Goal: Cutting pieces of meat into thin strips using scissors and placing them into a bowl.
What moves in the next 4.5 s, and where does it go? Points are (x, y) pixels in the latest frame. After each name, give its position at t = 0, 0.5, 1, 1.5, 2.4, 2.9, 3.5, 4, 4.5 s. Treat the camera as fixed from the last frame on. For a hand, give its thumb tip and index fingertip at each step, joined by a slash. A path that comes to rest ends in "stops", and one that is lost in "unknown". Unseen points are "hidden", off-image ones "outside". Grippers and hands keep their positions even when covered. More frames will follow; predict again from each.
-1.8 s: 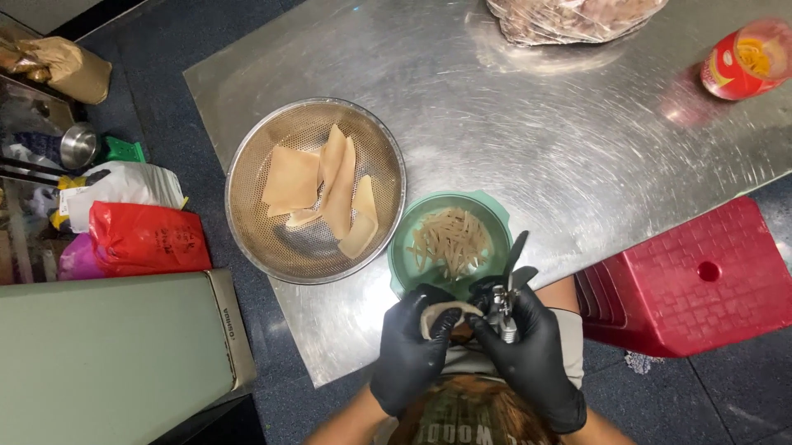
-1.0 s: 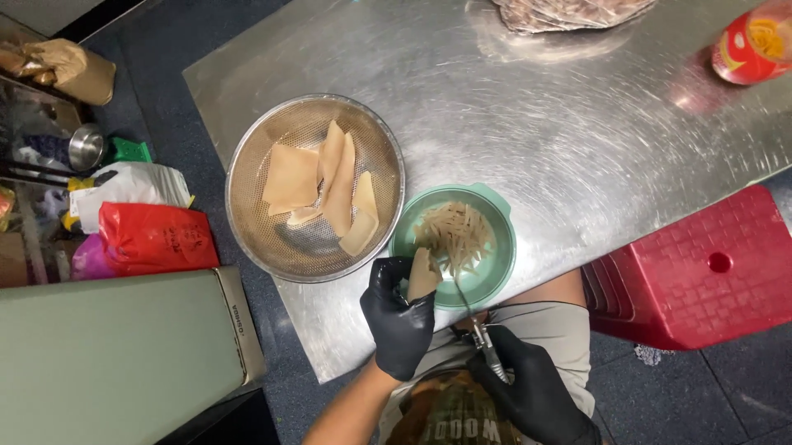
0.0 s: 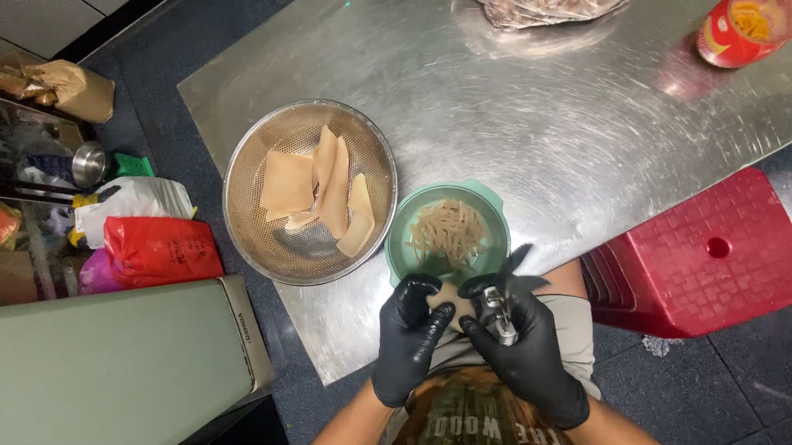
metal kitchen scissors: (499, 300) (476, 327) stops
pale flat piece of meat: (449, 303) (432, 280) (433, 281) (436, 282) (441, 286) (441, 290) (430, 272) (433, 276) (438, 281)
left hand: (449, 304)/(442, 293) (424, 276)/(423, 259) (427, 277)/(426, 260) (432, 278)/(430, 254) (440, 283)/(416, 234) (438, 289)/(437, 275) (421, 269)/(419, 250) (427, 273)/(421, 259) (436, 280)/(438, 249)
right hand: (462, 320)/(463, 296) (468, 358)/(460, 351) (469, 356)/(465, 349) (472, 350)/(463, 345) (473, 344)/(466, 347) (474, 342)/(461, 337) (477, 350)/(460, 358) (476, 346)/(469, 357) (477, 345)/(472, 359)

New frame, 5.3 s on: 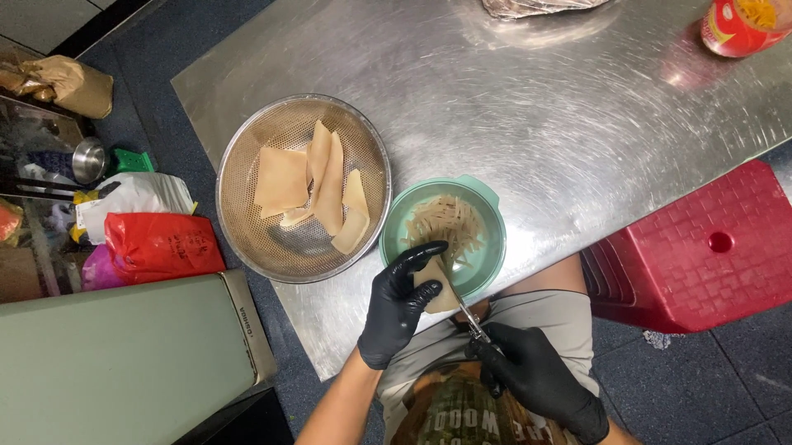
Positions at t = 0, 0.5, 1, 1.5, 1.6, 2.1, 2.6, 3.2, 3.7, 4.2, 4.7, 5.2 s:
metal kitchen scissors: (473, 323) (470, 322) (470, 316) (478, 310) (484, 302) (505, 260) (488, 266) (472, 317) stops
pale flat piece of meat: (436, 284) (435, 288) (432, 288) (432, 273) (430, 272) (439, 285) (434, 293) (423, 271) (424, 271) (427, 275) (421, 266) (422, 266)
left hand: (440, 281)/(440, 245) (440, 288)/(440, 244) (436, 290)/(443, 243) (431, 271)/(426, 272) (425, 269)/(419, 253) (432, 299)/(436, 317) (434, 284)/(438, 272) (417, 266)/(419, 263) (423, 267)/(424, 266) (428, 270)/(430, 269) (414, 262)/(417, 259) (416, 264)/(422, 261)
right hand: (474, 343)/(465, 351) (472, 344)/(469, 357) (473, 333)/(469, 349) (475, 321)/(456, 323) (480, 320)/(461, 326) (461, 296)/(467, 285) (452, 289)/(457, 303) (468, 343)/(460, 324) (473, 341)/(471, 338) (474, 338)/(472, 344) (476, 339)/(469, 320) (473, 340)/(477, 327)

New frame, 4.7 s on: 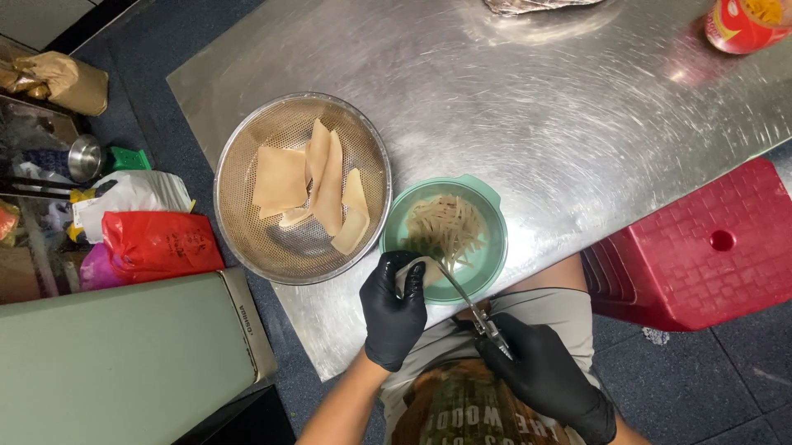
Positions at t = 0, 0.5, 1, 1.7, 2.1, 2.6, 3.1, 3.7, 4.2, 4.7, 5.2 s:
pale flat piece of meat: (423, 268) (425, 268) (425, 271) (431, 277) (429, 274) (426, 269) (442, 290) (433, 280) (430, 280) (437, 284) (429, 275)
left hand: (416, 264)/(419, 261) (418, 266)/(424, 263) (420, 268)/(425, 265) (431, 272)/(432, 273) (422, 272)/(424, 266) (414, 263)/(415, 269) (436, 286)/(432, 289) (422, 277)/(426, 276) (422, 273)/(428, 270) (429, 277)/(431, 282) (421, 271)/(424, 273)
right hand: (478, 341)/(471, 322) (476, 342)/(479, 329) (476, 342)/(477, 330) (477, 340)/(485, 344) (479, 335)/(496, 353) (483, 344)/(478, 343) (478, 338)/(462, 323) (481, 340)/(466, 328) (483, 342)/(477, 340) (482, 337)/(481, 346) (477, 341)/(472, 335)

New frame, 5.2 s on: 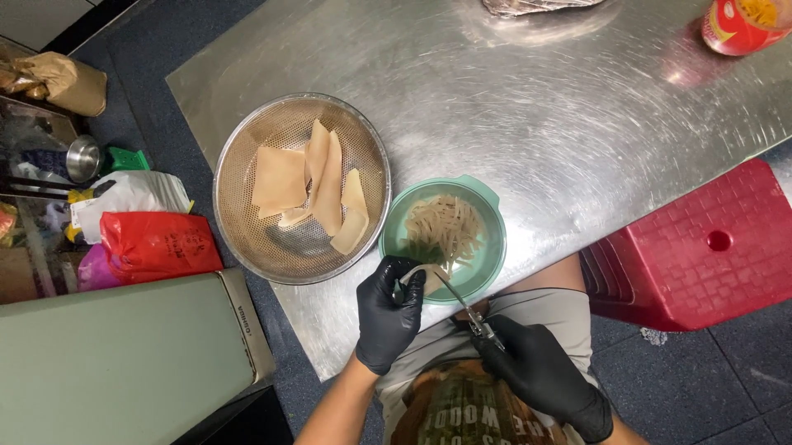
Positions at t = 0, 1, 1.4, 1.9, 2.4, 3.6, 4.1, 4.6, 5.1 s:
pale flat piece of meat: (427, 274) (423, 276) (429, 280) (426, 274) (421, 275) (429, 279) (428, 281) (438, 291) (426, 277)
left hand: (419, 270)/(422, 273) (413, 272)/(414, 274) (428, 277)/(427, 278) (419, 272)/(423, 268) (415, 270)/(418, 274) (417, 274)/(415, 289) (419, 276)/(413, 291) (431, 284)/(425, 296) (415, 271)/(416, 278)
right hand: (476, 340)/(470, 335) (476, 342)/(473, 344) (476, 341)/(474, 338) (476, 342)/(471, 347) (476, 342)/(479, 352) (480, 338)/(466, 331) (481, 342)/(487, 352) (477, 338)/(461, 321) (485, 344)/(473, 343)

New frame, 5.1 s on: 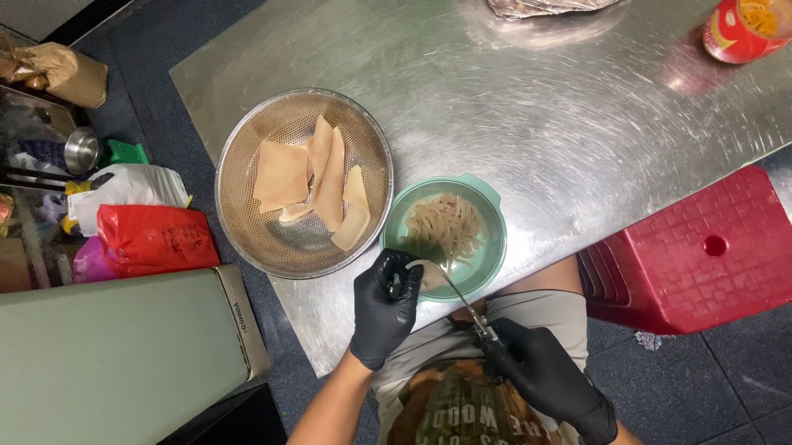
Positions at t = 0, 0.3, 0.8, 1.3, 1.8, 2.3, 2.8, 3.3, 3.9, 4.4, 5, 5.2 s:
pale flat piece of meat: (428, 272) (433, 278) (441, 285) (437, 281) (435, 276) (434, 274) (440, 285) (429, 270) (435, 274) (438, 282) stops
left hand: (417, 266)/(418, 273) (426, 273)/(428, 277) (432, 277)/(428, 292) (431, 279)/(429, 288) (431, 274)/(432, 279) (428, 280)/(428, 285) (438, 284)/(427, 293) (421, 265)/(428, 266) (428, 274)/(436, 273) (434, 280)/(436, 290) (437, 285)/(434, 296) (437, 284)/(442, 250)
right hand: (485, 341)/(473, 341) (479, 339)/(468, 326) (478, 336)/(471, 333) (478, 331)/(478, 345) (481, 335)/(467, 321) (479, 337)/(476, 333) (476, 334)/(466, 327) (483, 337)/(477, 344) (480, 338)/(474, 325) (478, 339)/(477, 329) (480, 339)/(484, 342) (478, 337)/(467, 332)

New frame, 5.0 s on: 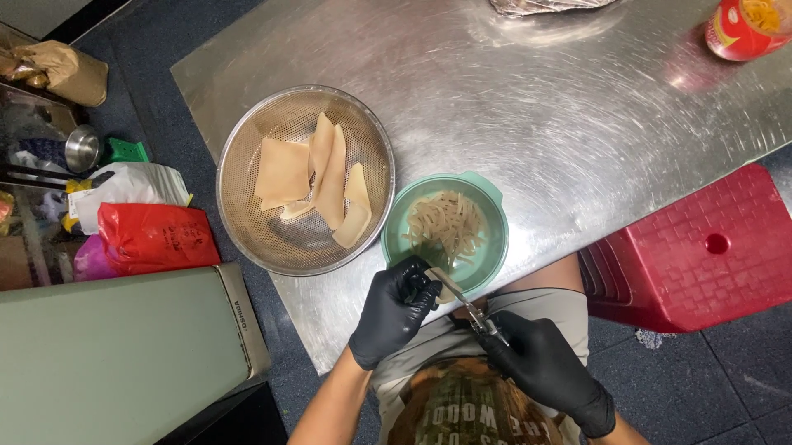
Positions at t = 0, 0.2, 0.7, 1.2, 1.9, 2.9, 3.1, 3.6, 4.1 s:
pale flat piece of meat: (441, 283) (439, 281) (428, 267) (425, 278) (427, 283) (425, 279) (427, 278) (432, 280) (436, 288)
left hand: (438, 283)/(435, 294) (438, 282)/(443, 247) (422, 265)/(424, 274) (417, 279)/(422, 239) (413, 270)/(418, 270) (426, 283)/(436, 284) (433, 286)/(445, 293) (438, 288)/(440, 301) (441, 294)/(451, 276)
right hand: (481, 337)/(485, 340) (479, 335)/(468, 330) (482, 337)/(474, 342) (482, 339)/(476, 354) (477, 345)/(478, 361) (482, 342)/(482, 337) (482, 342)/(482, 337) (479, 341)/(488, 345) (479, 336)/(476, 349)

